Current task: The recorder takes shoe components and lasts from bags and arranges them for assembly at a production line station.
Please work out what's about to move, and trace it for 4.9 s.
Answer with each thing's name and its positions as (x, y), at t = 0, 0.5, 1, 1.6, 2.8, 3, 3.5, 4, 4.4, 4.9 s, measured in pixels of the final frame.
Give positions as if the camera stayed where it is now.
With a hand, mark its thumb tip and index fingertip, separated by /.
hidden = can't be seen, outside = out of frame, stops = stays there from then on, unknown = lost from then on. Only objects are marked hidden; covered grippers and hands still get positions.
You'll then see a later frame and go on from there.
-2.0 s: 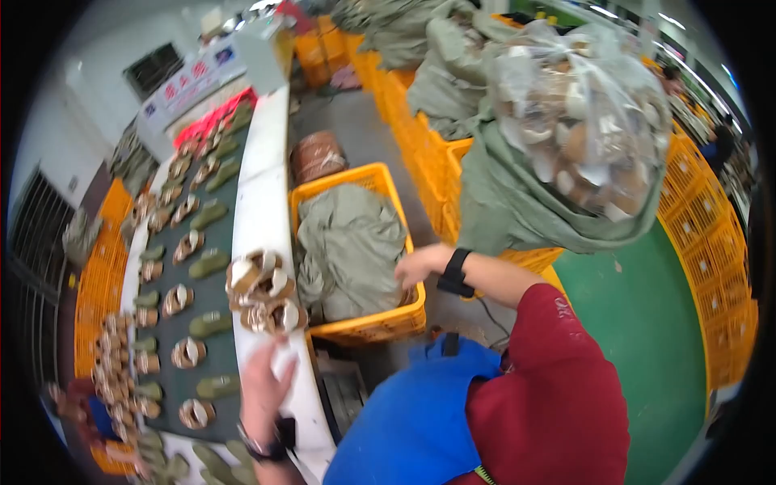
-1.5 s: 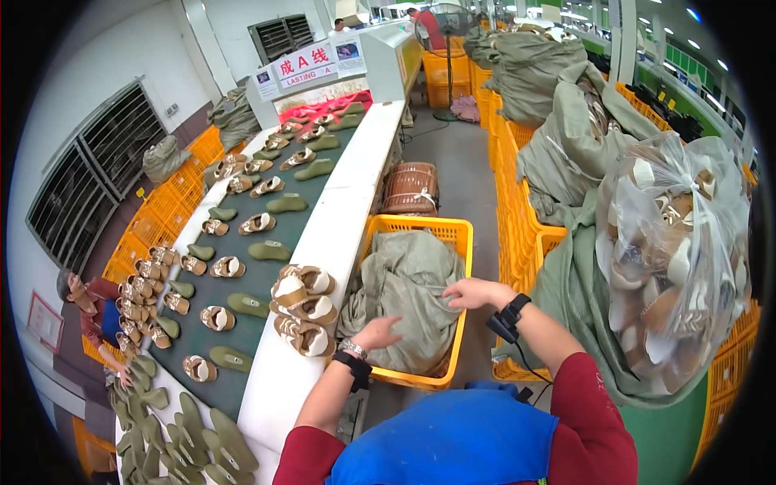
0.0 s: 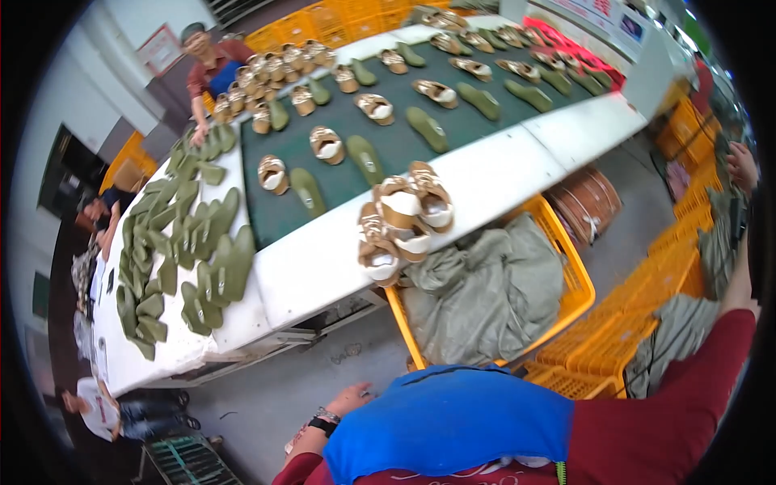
green woven sack of shoe uppers: (720, 236) (720, 236) (720, 236) (720, 236) (739, 343) (735, 346) (731, 343) hidden hidden hidden
left hand: (372, 397)/(370, 384) (341, 398)/(347, 385) (250, 411)/(253, 365) (470, 283)/(471, 270) (722, 294)/(729, 301) (733, 341)/(737, 348) (742, 313)/(745, 318) unknown

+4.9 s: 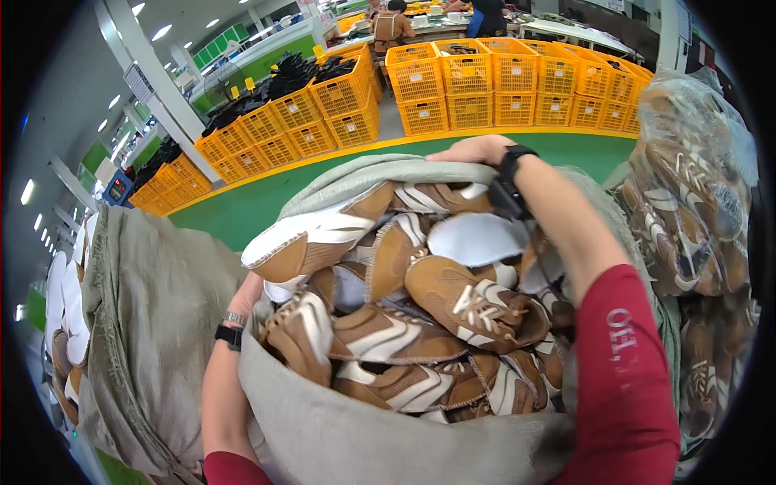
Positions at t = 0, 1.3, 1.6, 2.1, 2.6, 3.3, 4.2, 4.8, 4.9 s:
green woven sack of shoe uppers: (418, 321) (413, 330) (408, 332) (421, 336) (439, 345) (461, 353) (455, 342) (454, 316) (448, 319)
left hand: (276, 257)/(280, 248) (275, 261)/(283, 243) (281, 291)/(289, 279) (316, 460)/(274, 398) outside/(321, 471) outside (513, 245)/(555, 165) (552, 171)/(557, 167) (539, 176)/(536, 180)
right hand: (430, 163)/(439, 182) (393, 182)/(404, 180) (342, 182)/(334, 159) (285, 305)/(288, 259) (382, 347)/(367, 286) (581, 478)/(591, 455) (642, 302)/(637, 291) (588, 349)/(568, 349) (610, 323)/(587, 323)

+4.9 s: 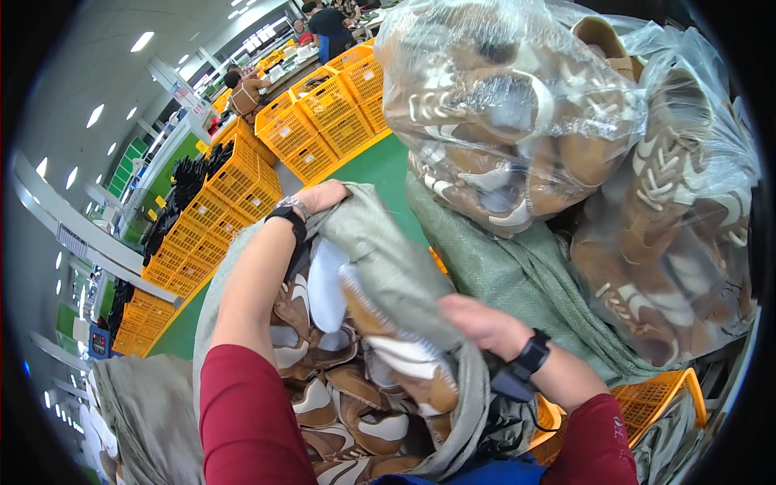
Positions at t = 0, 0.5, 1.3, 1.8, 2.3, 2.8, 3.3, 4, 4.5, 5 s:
green woven sack of shoe uppers: (352, 339) (380, 328) (369, 329) (361, 348) (331, 346) (353, 360) stops
brown and white shoe upper: (406, 358) (406, 358) (406, 358) (406, 358) outside (215, 380) (212, 396) (247, 324) (260, 317) (254, 346)
brown and white shoe upper: hidden hidden (402, 321) (402, 321) (402, 321) (402, 321) (447, 299) (366, 328) (355, 328) (364, 353)
bunch of brown shoe uppers: hidden hidden hidden hidden (312, 330) (312, 330) (312, 330) (312, 330) (309, 336) (304, 362)
left hand: (351, 195)/(358, 195) (348, 211)/(345, 220) (364, 229)/(371, 226) (338, 213)/(338, 183) outside (201, 411)/(202, 378) (221, 410)/(217, 386) (238, 335)/(239, 322) (266, 359)/(274, 344) (282, 399)/(291, 374)
right hand: (430, 305)/(415, 311) (453, 269)/(442, 278) (443, 272)/(442, 269) (455, 298)/(454, 283) (481, 406)/(473, 374) (438, 255)/(441, 261) (470, 291)/(449, 291) (349, 312)/(379, 281) (332, 329)/(359, 285) (341, 348)/(368, 289)

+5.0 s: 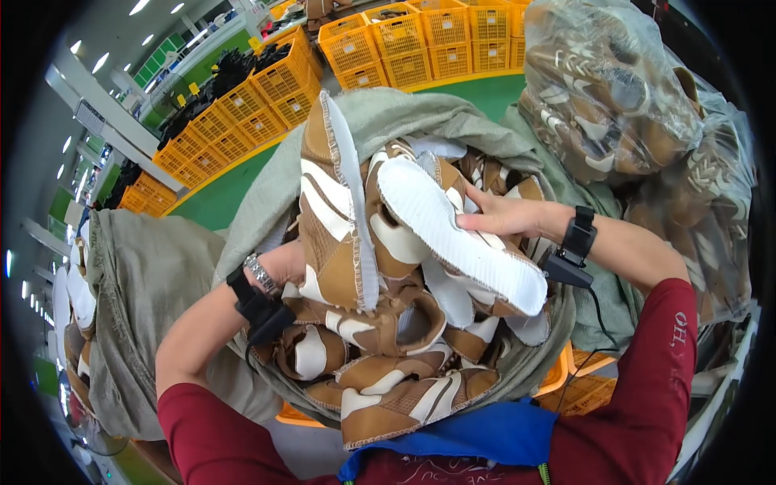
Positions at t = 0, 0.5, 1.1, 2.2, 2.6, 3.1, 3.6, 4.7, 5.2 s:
brown and white shoe upper: (336, 206) (349, 197) (382, 114) (296, 440) (350, 420) (350, 428) (319, 433) (316, 318) (282, 298)
brown and white shoe upper: (461, 236) (483, 236) (571, 234) (514, 308) (513, 325) (509, 341) (509, 333) (506, 267) (409, 393)
brown and white shoe upper: hidden hidden hidden (368, 429) (384, 425) (377, 431) (348, 432) (363, 331) (351, 322)
bunch of brown shoe uppers: (400, 230) (423, 226) (479, 223) (435, 255) (451, 251) (437, 265) (431, 270) (417, 245) (417, 220)
left hand: (345, 277)/(362, 249) (364, 249)/(378, 238) (368, 210)/(381, 178) (319, 452)/(299, 431) (372, 423)/(370, 401) (362, 423)/(382, 407) (340, 441)/(355, 432) (312, 338)/(311, 302) (287, 324)/(294, 296)
right hand: (458, 217)/(462, 185) (471, 213)/(453, 188) (551, 197)/(501, 164) (494, 280)/(479, 243) (505, 266)/(487, 274) (503, 269)/(475, 275) (498, 269)/(471, 274) (487, 242)/(474, 225) (420, 303)/(408, 259)

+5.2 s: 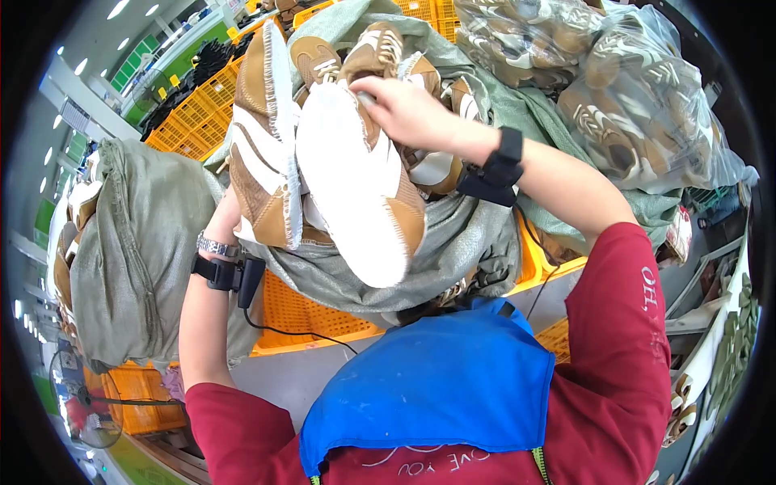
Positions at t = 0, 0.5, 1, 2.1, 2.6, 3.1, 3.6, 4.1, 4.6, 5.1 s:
brown and white shoe upper: (264, 139) (261, 152) hidden (228, 144) (244, 141) (251, 142) (280, 146) (326, 184) (342, 156) (601, 335)
brown and white shoe upper: (360, 182) (337, 157) (337, 157) (337, 157) (337, 157) (337, 157) (327, 163) (374, 308) (430, 417) (580, 446)
brown and white shoe upper: (443, 297) (443, 297) (443, 297) (443, 297) (477, 278) (425, 128) (396, 153) (476, 221) (546, 365) (553, 456)
brown and white shoe upper: (316, 151) (309, 153) hidden hidden (277, 125) (282, 136) hidden hidden hidden hidden
bunch of brown shoe uppers: (364, 67) (364, 67) (364, 67) (364, 67) (364, 67) (364, 67) (342, 85) (412, 147) (549, 228) (629, 433)
left hand: (264, 173)/(272, 156) (250, 196)/(264, 178) unknown
right hand: (364, 109)/(354, 82) (496, 211)/(493, 210) (449, 312)/(437, 282) (486, 265)/(490, 268) (486, 275)/(483, 268) (455, 83)/(446, 94) (383, 109)/(374, 129) (447, 155)/(429, 157) (593, 365)/(582, 319) (609, 455)/(604, 443)

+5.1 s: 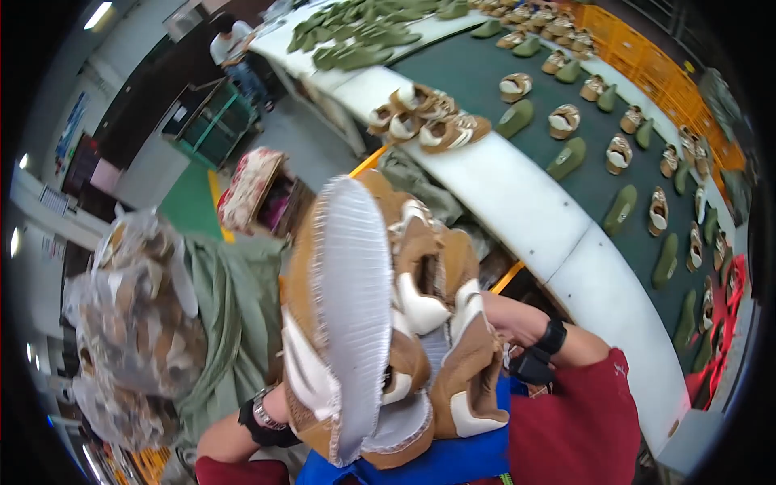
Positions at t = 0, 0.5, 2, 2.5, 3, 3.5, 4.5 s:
brown and white shoe upper: (339, 315) (463, 246) (398, 193) (398, 207) (376, 160) (350, 105) (375, 79)
brown and white shoe upper: (398, 424) (414, 298) hidden hidden hidden hidden hidden
brown and white shoe upper: (467, 352) (491, 318) (415, 249) (416, 255) (423, 270) (412, 269) hidden
bunch of brown shoe uppers: (412, 279) (488, 249) (451, 224) (455, 210) (427, 205) (427, 205) hidden
left hand: (322, 362)/(343, 364) (438, 223)/(451, 240) (383, 208)/(391, 186) (383, 211)/(401, 205) (370, 154)/(388, 158) (345, 93)/(359, 97) (374, 81)/(387, 80)
right hand: (443, 304)/(432, 310) (508, 295)/(498, 289) (424, 260)/(419, 257) (430, 254)/(439, 260) (428, 272)/(439, 291) (418, 273)/(425, 299) (360, 80)/(369, 78)

